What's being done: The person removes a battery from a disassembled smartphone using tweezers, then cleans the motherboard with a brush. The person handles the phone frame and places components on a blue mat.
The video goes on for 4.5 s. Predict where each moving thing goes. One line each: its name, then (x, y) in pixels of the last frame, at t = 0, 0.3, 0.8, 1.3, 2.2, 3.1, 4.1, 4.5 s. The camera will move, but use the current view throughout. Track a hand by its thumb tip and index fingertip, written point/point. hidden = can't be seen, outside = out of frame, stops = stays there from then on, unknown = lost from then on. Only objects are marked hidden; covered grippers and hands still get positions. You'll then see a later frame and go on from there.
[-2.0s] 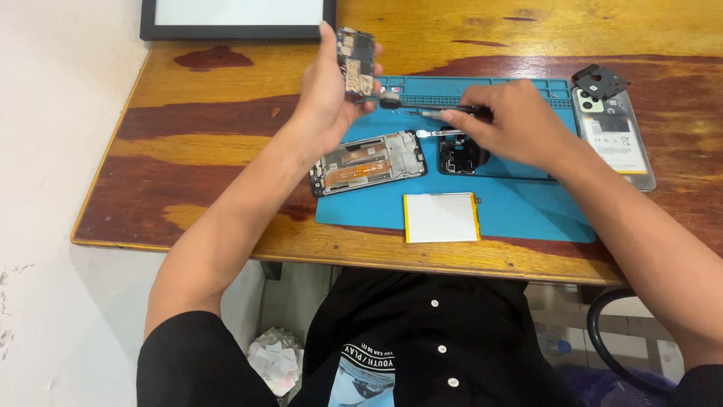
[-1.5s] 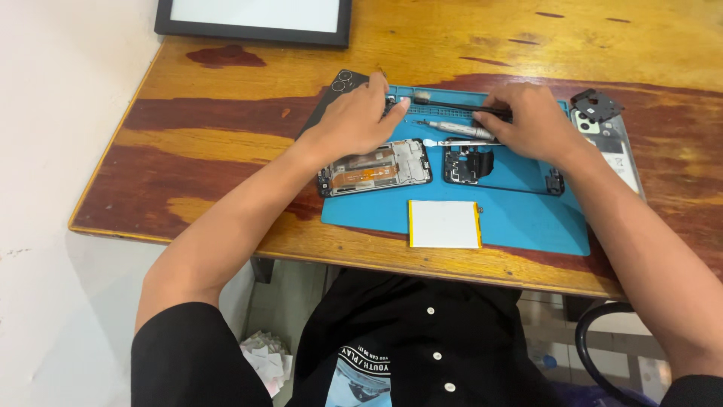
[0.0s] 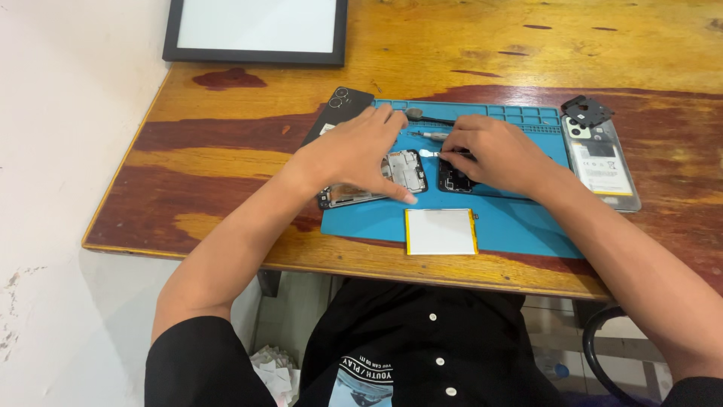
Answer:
silver and black phone midframe: (375, 181) (375, 182) (374, 180) (373, 175) (385, 141) (380, 141) (372, 114) (389, 109)
metal scalpel-like pry tool: (454, 155) (454, 156) (458, 151) (461, 145) (465, 146) (433, 158) (426, 181) (452, 159)
phone display panel: hidden hidden (382, 188) (382, 188) (382, 188) (382, 188) (377, 170) (418, 175)
left hand: (410, 207)/(397, 122) (405, 206)/(406, 130) (403, 194)/(405, 132) (406, 184)/(407, 131) (414, 155)/(406, 97) (415, 139)/(398, 93) (402, 100)/(389, 58) (383, 55)/(427, 76)
right hand: (445, 160)/(448, 153) (445, 161)/(443, 150) (453, 156)/(454, 148) (454, 147)/(460, 136) (453, 148)/(455, 134) (438, 162)/(434, 152) (421, 200)/(410, 180) (443, 160)/(445, 155)

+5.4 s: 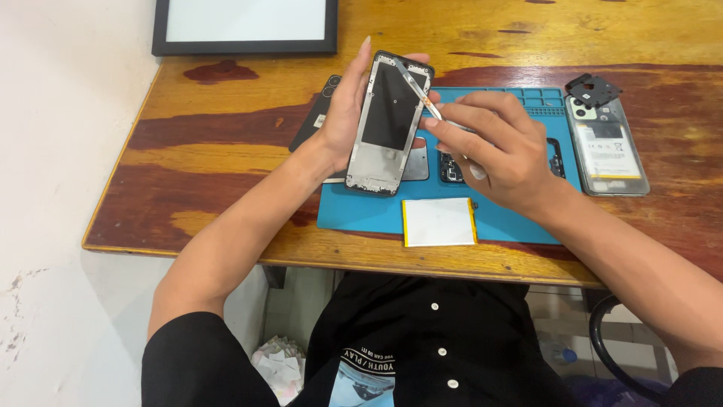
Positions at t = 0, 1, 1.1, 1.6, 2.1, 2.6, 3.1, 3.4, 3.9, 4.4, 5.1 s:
silver and black phone midframe: (389, 123) (391, 126) (391, 126) (391, 125) (389, 126) (389, 126) (388, 127) (385, 133) (375, 144) (372, 164) (375, 163)
metal scalpel-like pry tool: (436, 113) (433, 112) (433, 112) (433, 111) (432, 101) (432, 99) (431, 98) (432, 96) (435, 94) (421, 139) (424, 139)
left hand: (361, 45)/(428, 57) (414, 91)/(431, 64) (415, 91)/(430, 64) (417, 87)/(431, 60) (415, 83)/(432, 66) (414, 82)/(430, 66) (412, 82)/(427, 68) (413, 84)/(429, 80) (383, 61)/(429, 103) (410, 100)/(418, 152) (410, 95)/(422, 144)
right hand: (435, 139)/(429, 121) (441, 137)/(425, 119) (441, 136)/(424, 118) (447, 136)/(423, 119) (443, 127)/(429, 95) (443, 126)/(428, 96) (446, 125)/(427, 94) (451, 127)/(429, 91) (462, 119)/(435, 87) (452, 149)/(415, 133) (453, 153)/(417, 136)

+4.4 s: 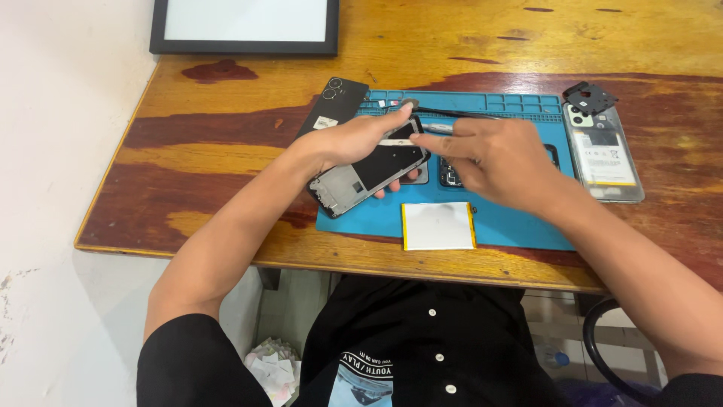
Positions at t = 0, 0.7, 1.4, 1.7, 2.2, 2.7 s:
silver and black phone midframe: (371, 166) (374, 166) (381, 163) (384, 164) (392, 162) (393, 160)
metal scalpel-like pry tool: (420, 142) (423, 142) (418, 153) (416, 155) (377, 182) (378, 185)
left hand: (410, 103)/(416, 156) (410, 99)/(420, 148) (390, 70)/(424, 138) (394, 71)/(429, 142) (417, 78)/(424, 83) (430, 100)/(430, 115)
right hand: (450, 153)/(414, 137) (452, 157)/(417, 140) (450, 162)/(410, 149) (446, 166)/(407, 151) (415, 193)/(376, 179) (409, 190)/(368, 184)

